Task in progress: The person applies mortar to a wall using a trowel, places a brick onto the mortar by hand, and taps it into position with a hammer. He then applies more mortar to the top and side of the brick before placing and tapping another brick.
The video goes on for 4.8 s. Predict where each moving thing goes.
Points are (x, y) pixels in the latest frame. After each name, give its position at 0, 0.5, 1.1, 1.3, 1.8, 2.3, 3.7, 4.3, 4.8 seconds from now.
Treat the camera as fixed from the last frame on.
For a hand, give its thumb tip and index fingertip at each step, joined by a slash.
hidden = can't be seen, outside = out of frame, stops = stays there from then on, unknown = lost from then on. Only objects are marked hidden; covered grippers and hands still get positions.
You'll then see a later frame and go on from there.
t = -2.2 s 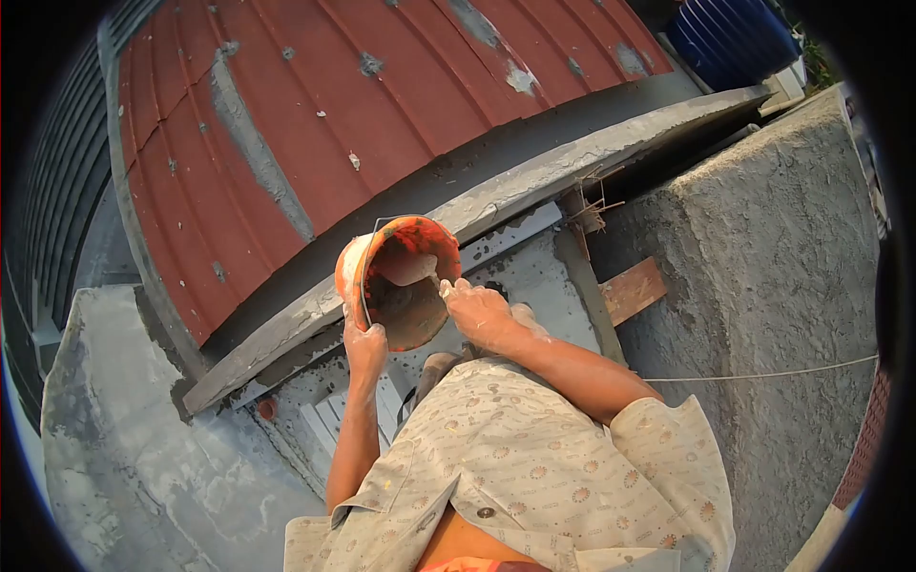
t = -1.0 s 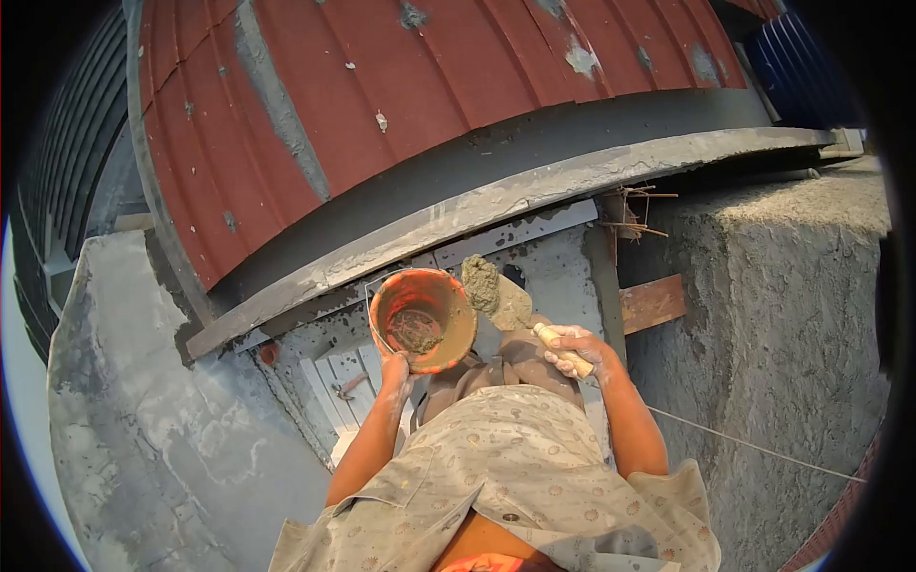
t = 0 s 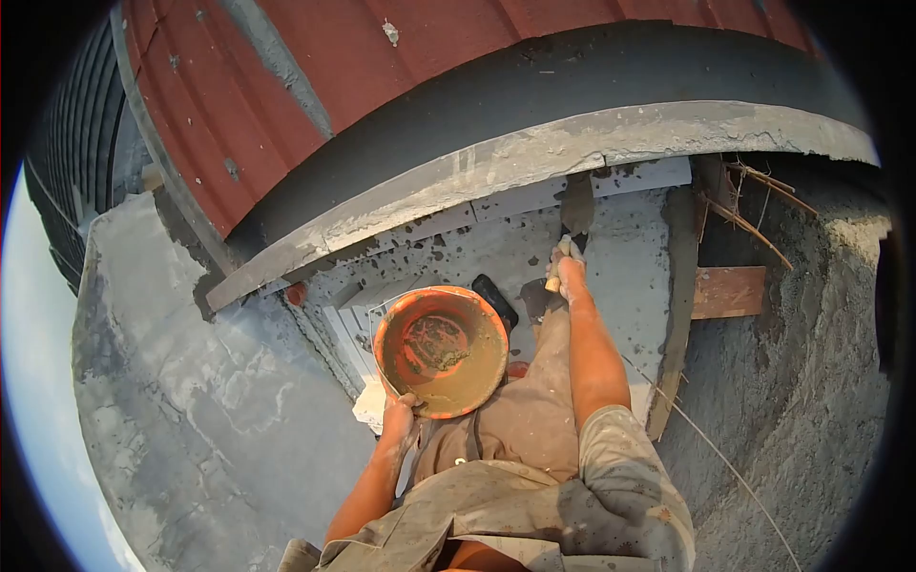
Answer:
orange bucket: (441, 352) (416, 353) (361, 327) (347, 330) (322, 289) (295, 257) (391, 369) (467, 397) (482, 418)
masonry trowel: (575, 214) (588, 258) (335, 393) (298, 373) (277, 400) (250, 439) (520, 288) (498, 229) (580, 271)
left hand: (417, 399)/(414, 377) (389, 404)/(389, 387) (313, 408)/(287, 365) (291, 414)/(255, 371) (272, 395)/(243, 353) (265, 404)/(248, 344) (367, 403)/(368, 393) (443, 437)/(437, 429) (471, 457)/(474, 448)
right hand: (554, 246)/(556, 241) (544, 290)/(559, 276) (403, 436)/(381, 408) (391, 445)/(360, 413) (392, 488)/(349, 451) (314, 513)/(321, 465) (587, 311)/(572, 317) (522, 239)/(529, 251) (609, 291)/(618, 297)

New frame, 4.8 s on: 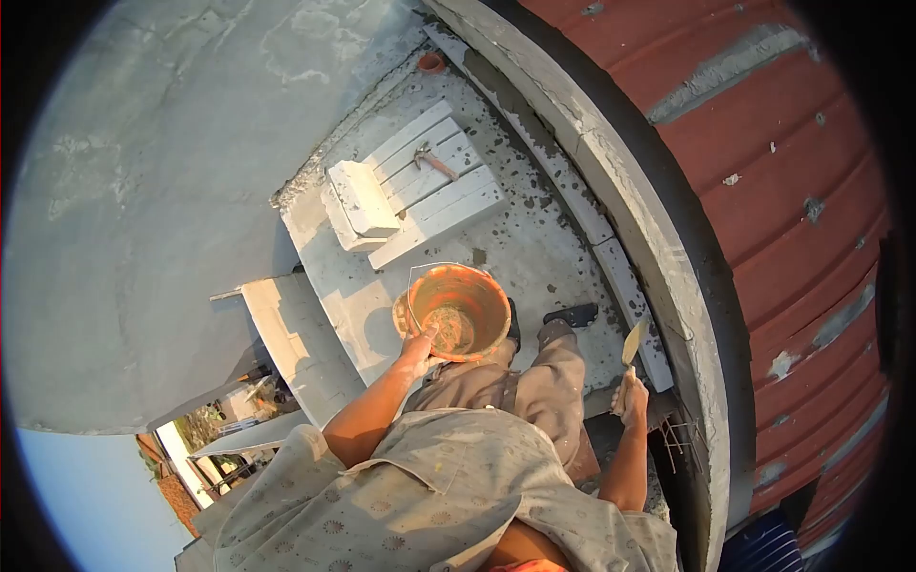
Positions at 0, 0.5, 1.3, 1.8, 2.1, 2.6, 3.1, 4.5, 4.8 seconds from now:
orange bucket: (458, 313) (415, 257) (351, 312) (384, 298) stops
masonry trowel: (631, 347) (562, 345) (547, 351) (560, 344) (558, 352) (558, 382) (578, 381) (554, 231) (591, 293)
pale pink mortar bucket: (402, 315) (402, 315) (402, 315) (402, 315) (420, 312) (478, 287) (575, 310) (578, 317) (578, 317)
left hand: (434, 327)/(432, 322) (397, 277)/(405, 280) (350, 329)/(358, 324) (434, 336)/(437, 339) (406, 328)/(409, 322) (453, 300)/(462, 308) (565, 310)/(561, 316) (471, 225)/(459, 204) (473, 233)/(468, 208)
right hand: (628, 372)/(622, 378) (568, 383)/(576, 390) (551, 385)/(562, 382) (553, 380)/(571, 378) (549, 394)/(566, 388) (527, 437)/(543, 430) (545, 410)/(552, 409) (527, 254)/(545, 246) (567, 326)/(576, 324)

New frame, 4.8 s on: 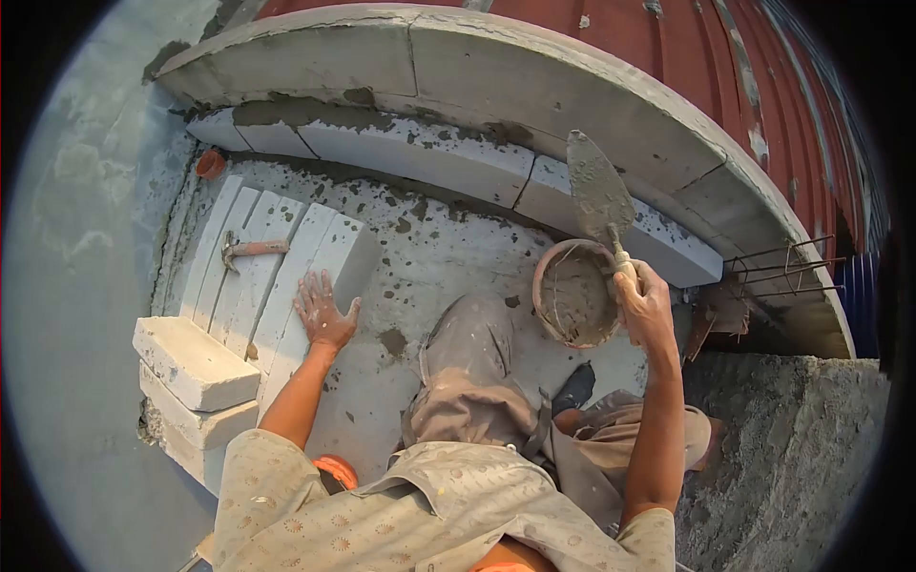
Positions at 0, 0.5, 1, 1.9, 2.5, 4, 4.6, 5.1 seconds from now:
masonry trowel: (601, 197) (608, 297) (622, 294) (633, 314) (716, 278) (605, 314) (706, 267) (705, 270)
left hand: (356, 302)/(324, 271) (359, 281)/(340, 246) unknown
right hand: (618, 277)/(618, 268) (617, 337)/(621, 334) (659, 314)/(658, 312) (613, 345)/(612, 344) (699, 322)/(712, 320) (598, 358)/(599, 366) (683, 309)/(696, 304) (695, 309)/(699, 307)

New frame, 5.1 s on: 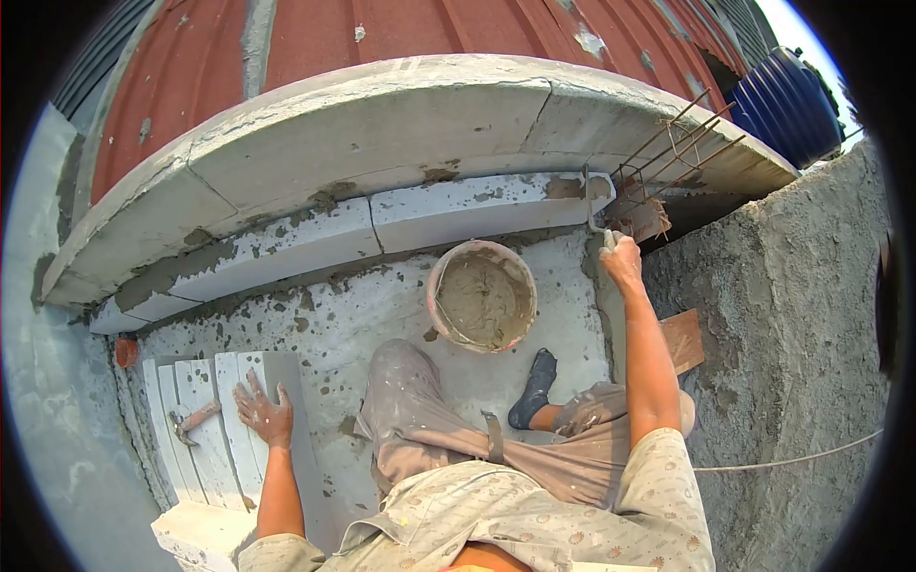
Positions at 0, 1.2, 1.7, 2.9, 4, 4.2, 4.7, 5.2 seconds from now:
masonry trowel: (590, 203) (488, 311) (533, 239) (537, 194) (584, 185) (612, 198) (540, 202) (439, 220)
right hand: (600, 246)/(604, 241) (519, 339)/(526, 346) (549, 294)/(549, 288) (567, 210)/(569, 207) (626, 213)/(624, 204) (633, 228)/(633, 226) (570, 236)/(576, 230) (478, 252)/(477, 236)

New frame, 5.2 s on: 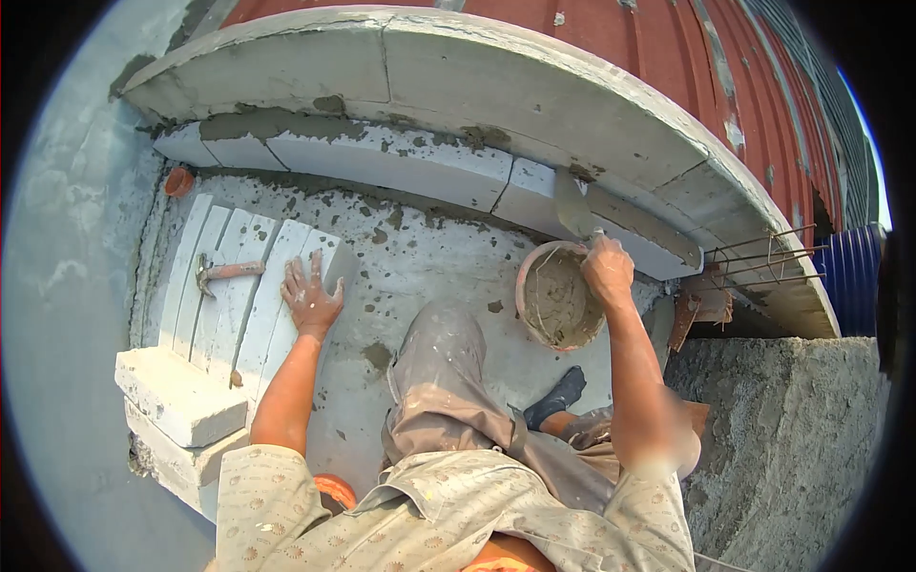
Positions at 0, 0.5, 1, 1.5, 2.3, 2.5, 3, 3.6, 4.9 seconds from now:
masonry trowel: (575, 209) (560, 251) (566, 237) (568, 236) (547, 216) (478, 246) (331, 242) (256, 265) (276, 241)
short white concrete block: (180, 395) (180, 395) (180, 392) (177, 389) (248, 341) (249, 327) (242, 335) stops
left hand: (339, 282)/(316, 251) (356, 306)/(330, 283) (156, 364)/(126, 374) (165, 359)/(127, 365) (247, 372)/(204, 313) (258, 345)/(208, 305) stops
right hand: (595, 253)/(598, 240) (598, 291)/(603, 261) (604, 283)/(606, 254) (607, 282)/(611, 255) (584, 278)/(582, 263) (522, 311)/(519, 290) (360, 331)/(363, 303) (290, 319)/(298, 291) (304, 311)/(315, 292)

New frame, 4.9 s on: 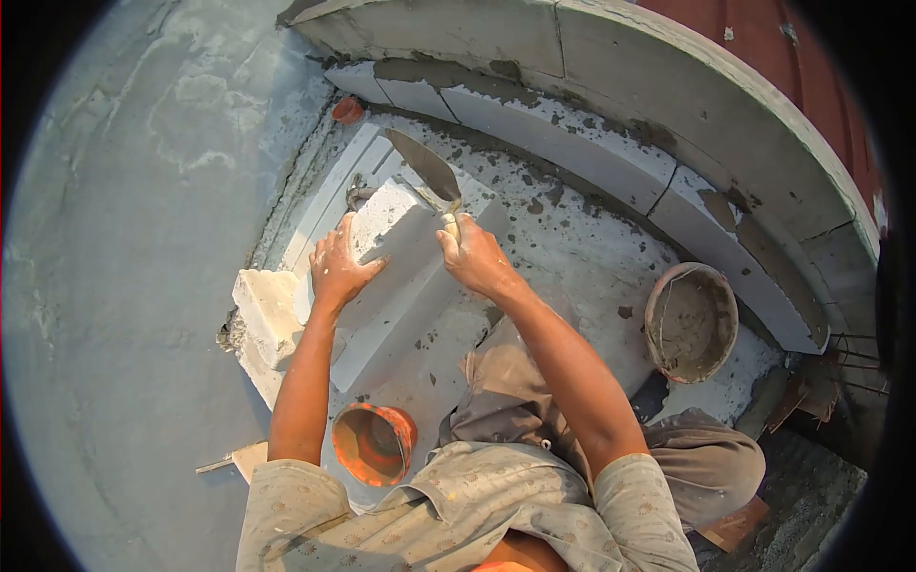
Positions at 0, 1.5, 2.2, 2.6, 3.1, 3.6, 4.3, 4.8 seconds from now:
masonry trowel: (431, 172) (434, 204) (447, 152) (431, 194) (441, 200) (442, 212) (460, 159) (443, 186)
right hand: (440, 241)/(456, 229) (444, 249)/(456, 242) (443, 245)/(455, 238) (440, 249)/(456, 241) (452, 253)/(465, 246) (455, 255)/(467, 248) (453, 238)/(463, 239) (458, 262)/(476, 237)

